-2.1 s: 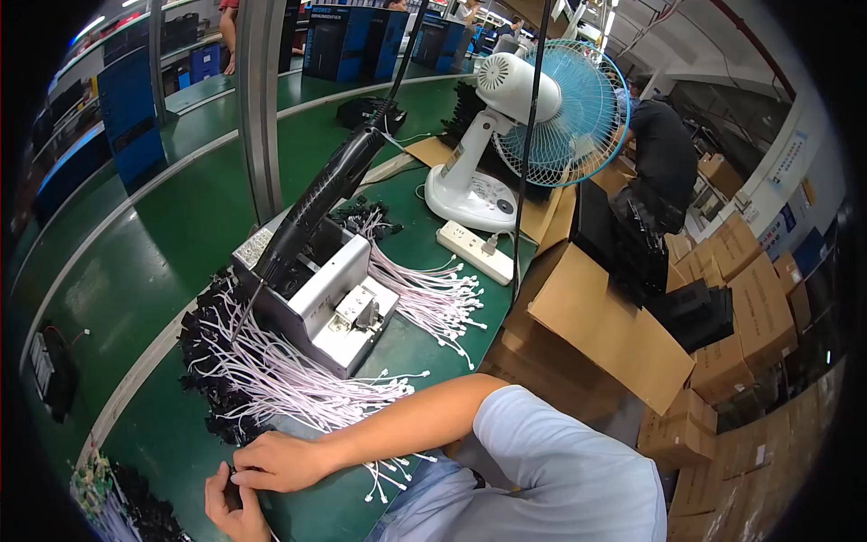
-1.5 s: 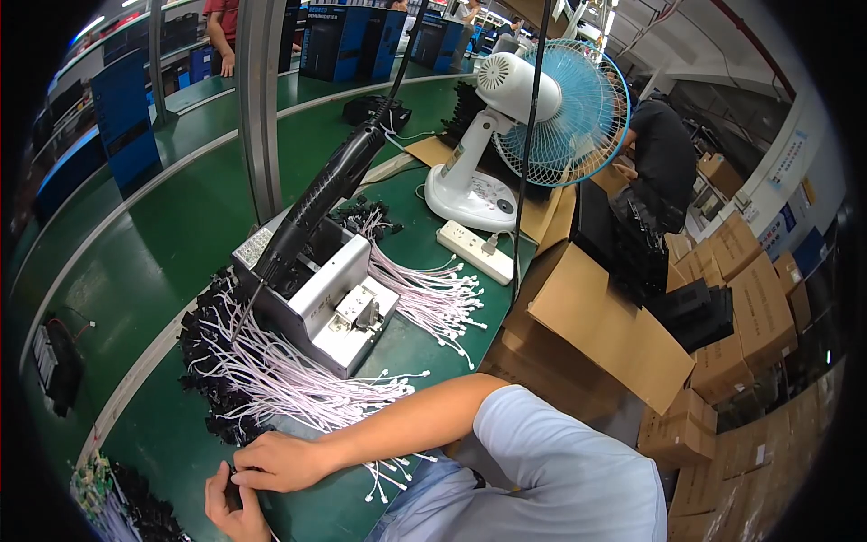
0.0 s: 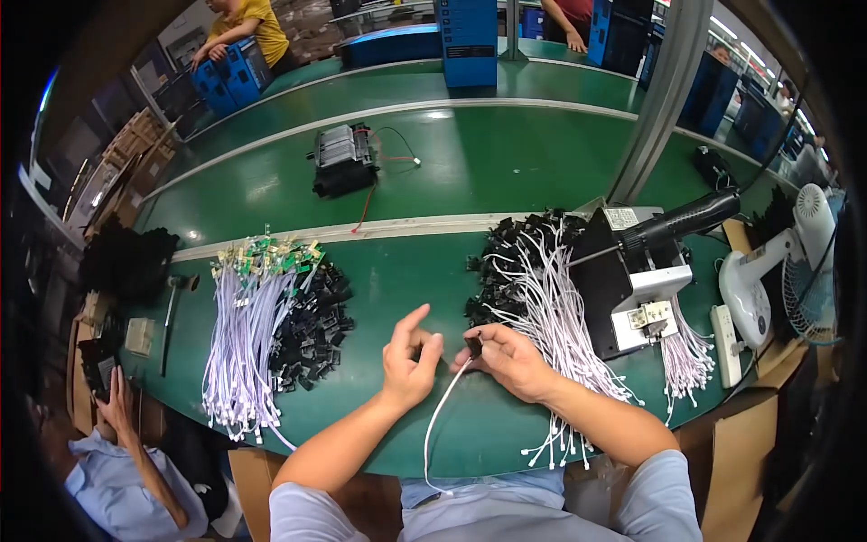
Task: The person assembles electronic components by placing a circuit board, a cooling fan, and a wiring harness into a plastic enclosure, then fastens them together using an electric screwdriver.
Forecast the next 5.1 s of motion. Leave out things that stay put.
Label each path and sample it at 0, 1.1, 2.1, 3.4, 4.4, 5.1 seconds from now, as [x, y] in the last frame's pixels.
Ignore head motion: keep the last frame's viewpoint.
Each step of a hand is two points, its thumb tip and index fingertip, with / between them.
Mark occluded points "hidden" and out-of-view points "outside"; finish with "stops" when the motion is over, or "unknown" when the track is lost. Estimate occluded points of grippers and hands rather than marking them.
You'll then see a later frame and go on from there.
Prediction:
black plastic housing with heat sink: [344, 159] [355, 160] [415, 281] [439, 423] [413, 420] [419, 420]
small black switch with white wire: [473, 347] [449, 401] [451, 372] [482, 363] [487, 357] [483, 351]
left hand: [438, 339]/[424, 306] [332, 150]/[329, 163] [313, 315]/[288, 167] [428, 448]/[456, 373] [266, 266]/[283, 253] [103, 260]/[96, 246]
right hand: [485, 348]/[465, 335] [456, 397]/[437, 393] [457, 341]/[441, 341] [499, 375]/[487, 347] [493, 371]/[493, 342] [490, 364]/[491, 338]

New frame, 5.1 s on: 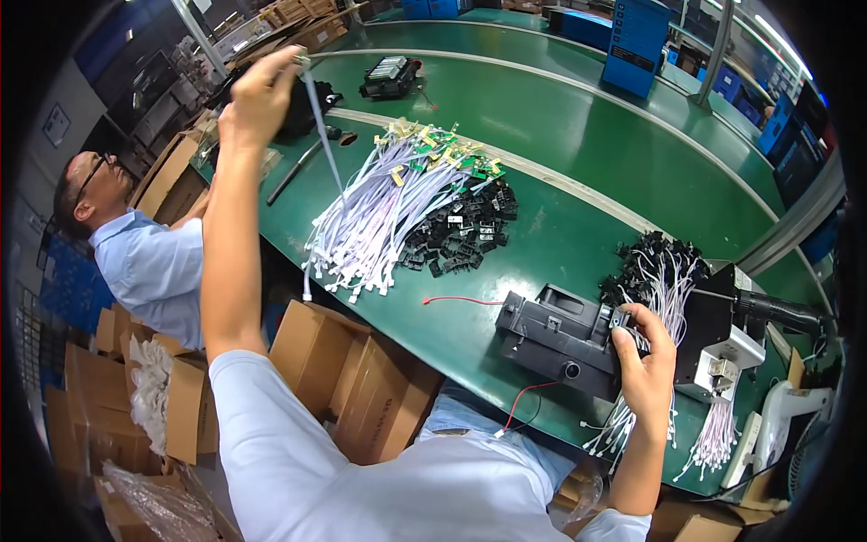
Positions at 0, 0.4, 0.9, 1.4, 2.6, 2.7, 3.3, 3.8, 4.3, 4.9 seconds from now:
black plastic housing with heat sink: [559, 343] [556, 340] [571, 352] [572, 352] [569, 352] [568, 350] [581, 354] stops
black electric screwdriver: [772, 310] [772, 310] [772, 310] [772, 310] [802, 398] [800, 403] [792, 305] [733, 232] [718, 239] [753, 265]
green circuit board with ribbon cable: [303, 64] [287, 64] [609, 327] [606, 325] [593, 321] [594, 320] [609, 319] stops
left hand: [293, 63]/[293, 48] [279, 86]/[285, 62] [570, 336]/[605, 329] [572, 329]/[596, 323] [568, 321]/[589, 316] [566, 318]/[590, 314] [577, 323]/[601, 315] [571, 323]/[601, 315] stops

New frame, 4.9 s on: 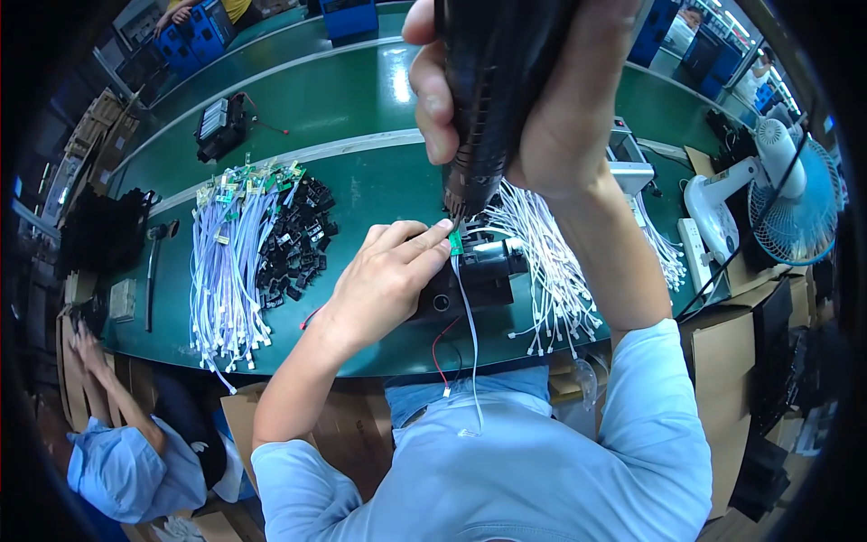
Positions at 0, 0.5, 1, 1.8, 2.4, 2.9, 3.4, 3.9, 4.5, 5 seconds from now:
black plastic housing with heat sink: [461, 280] [448, 277] [447, 265] [409, 149] [450, 45] [465, 71] stops
black electric screwdriver: [494, 88] [648, 113] [642, 125] stops
small black switch with white wire: hidden [454, 225] [456, 210] [417, 66] hidden hidden hidden hidden hidden hidden
green circuit board with ribbon cable: [455, 243] [444, 237] [444, 222] [400, 68] hidden hidden hidden hidden hidden hidden
small black switch with white wire: hidden hidden hidden hidden hidden hidden hidden hidden [683, 158] [722, 165]
small black plastic clip: hidden hidden hidden hidden hidden hidden [301, 201] [323, 216] [327, 232] [350, 234]
left hand: [423, 268]/[443, 242] [426, 257]/[429, 199] [431, 240]/[419, 165] [364, 181]/outside [307, 216]/[308, 211] [334, 240]/[334, 229] [294, 205]/[298, 193] [318, 219]/[326, 192] [321, 221]/[326, 207] [344, 233]/[349, 214]
right hand: outside/[373, 26] [698, 88]/[666, 87] [531, 240]/[527, 218] [488, 190]/[458, 136] [462, 71]/[459, 40] [471, 48]/[472, 20] [641, 191]/[645, 197] [655, 194]/[654, 191] [689, 153]/[684, 154] [711, 154]/[707, 158]

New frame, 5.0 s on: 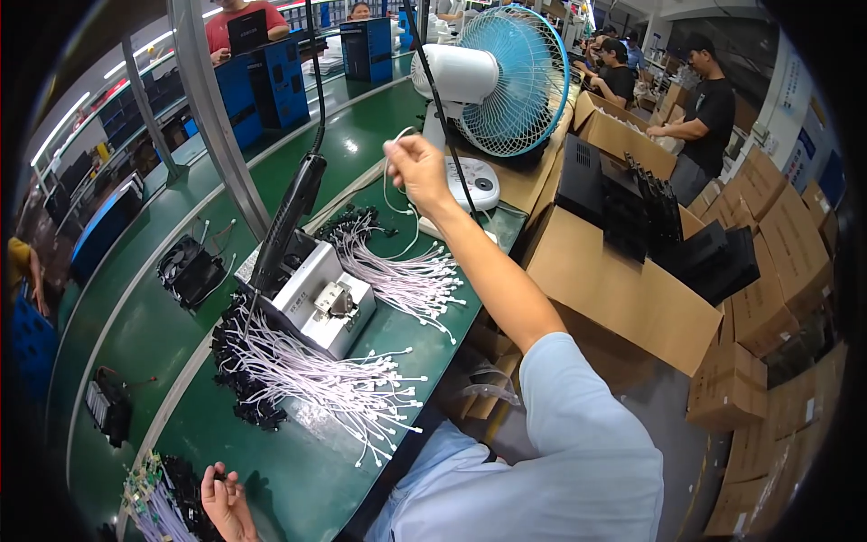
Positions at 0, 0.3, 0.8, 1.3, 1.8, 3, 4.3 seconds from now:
small black switch with white wire: [394, 152] [418, 166] [312, 440] [309, 458] [318, 471] [321, 469] [312, 468]
small black plastic clip: [219, 477] [232, 474] [280, 475] outside [288, 510] [315, 472] [311, 471]
left hand: [214, 481]/[206, 463] [233, 476]/[221, 463] [283, 480]/[270, 467] [289, 540]/[271, 534] [300, 515]/[283, 512] [330, 480]/[276, 450] [322, 476]/[292, 446]
right hand: [375, 158]/[377, 163] [405, 173]/[403, 178] [309, 444]/[305, 436] [315, 463]/[305, 451] [330, 476]/[319, 464] [352, 478]/[326, 467] [339, 476]/[315, 458]

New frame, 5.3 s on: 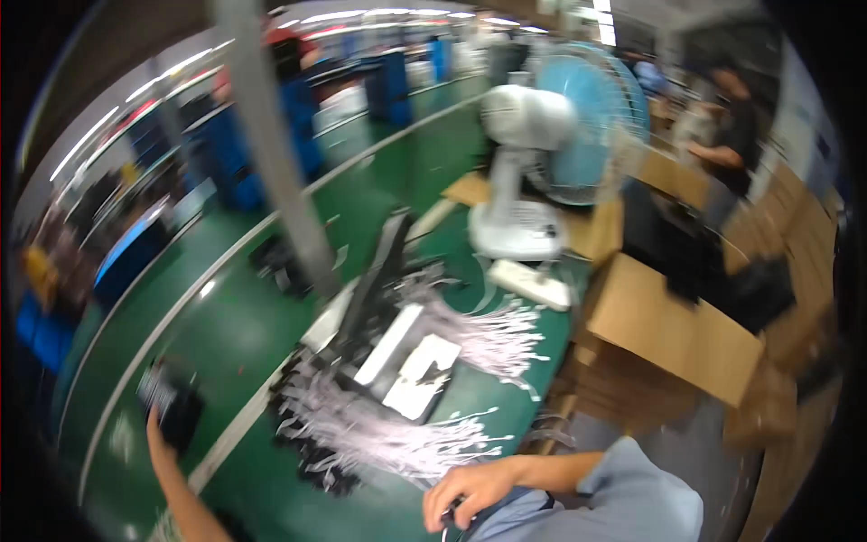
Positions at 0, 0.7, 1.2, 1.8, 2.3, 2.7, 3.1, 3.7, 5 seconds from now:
black plastic housing with heat sink: [171, 404] [192, 530] outside outside outside outside outside outside [378, 541]
black electric screwdriver: [375, 280] [375, 280] [375, 280] [375, 280] [375, 280] [375, 280] [375, 280] [375, 280] [499, 225]
small black switch with white wire: [448, 516] [438, 429] [337, 514] [354, 520] [365, 515] [368, 508] [357, 505] [350, 515] [334, 524]
small black plastic clip: [448, 516] [390, 518] [337, 514] [353, 515] [365, 515] [368, 508] [357, 505] hidden hidden
green circuit board with ribbon cable: hidden hidden hidden hidden hidden hidden hidden [360, 536] [341, 539]
left hand: [154, 401]/[171, 398] outside/[142, 515] outside outside/[341, 533] outside outside unknown
right hand: [464, 531]/[437, 528] [458, 411]/[403, 426] [357, 513]/[327, 503] [370, 533]/[347, 516] [383, 519]/[356, 507] [381, 515]/[354, 501] [374, 512]/[349, 498] [361, 522]/[336, 511] [559, 165]/[466, 179]

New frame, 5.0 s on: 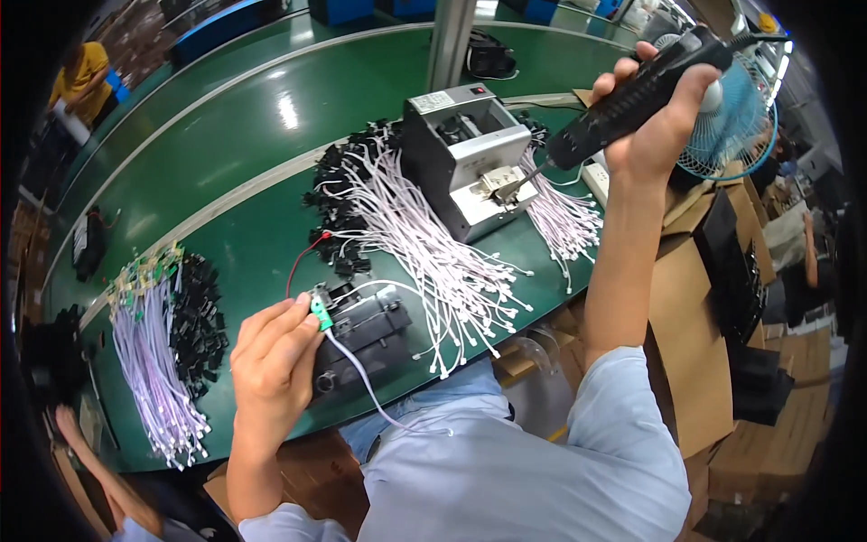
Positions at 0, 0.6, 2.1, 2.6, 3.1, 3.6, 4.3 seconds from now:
black plastic housing with heat sink: [352, 343] [351, 332] [341, 340] [341, 345] [352, 338] [343, 339] [320, 346]
black electric screwdriver: [634, 102] [607, 122] [171, 234] [128, 317] [253, 109] [492, 88] [492, 88]
small black switch with white wire: [325, 293] [318, 284] hidden hidden hidden [324, 285] [307, 269]
green circuit board with ribbon cable: [321, 314] [313, 303] [328, 299] [330, 306] [324, 309] [315, 305] [288, 289]
left hand: [315, 335]/[313, 321] [308, 326]/[303, 310] [325, 326]/[322, 308] [325, 330]/[324, 314] [318, 333]/[307, 297] [330, 376]/[268, 248] [306, 386]/[252, 237]
right hand: [710, 77]/[632, 47] [684, 138]/[579, 72] unknown

